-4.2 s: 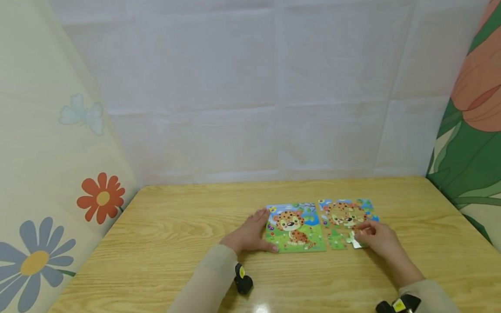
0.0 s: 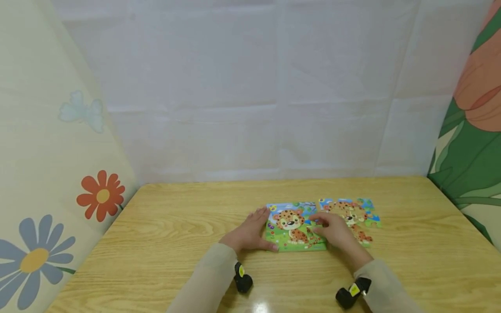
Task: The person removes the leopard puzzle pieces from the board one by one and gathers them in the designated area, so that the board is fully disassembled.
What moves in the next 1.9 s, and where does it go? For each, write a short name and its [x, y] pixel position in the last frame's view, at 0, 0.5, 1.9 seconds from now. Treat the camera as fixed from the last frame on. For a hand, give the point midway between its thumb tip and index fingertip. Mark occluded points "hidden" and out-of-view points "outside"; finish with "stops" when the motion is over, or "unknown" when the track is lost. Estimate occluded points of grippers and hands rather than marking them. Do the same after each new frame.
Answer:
green grass corner puzzle piece: [315, 235] [338, 232] [379, 237]
right hand: [294, 222] [318, 220] [362, 225]

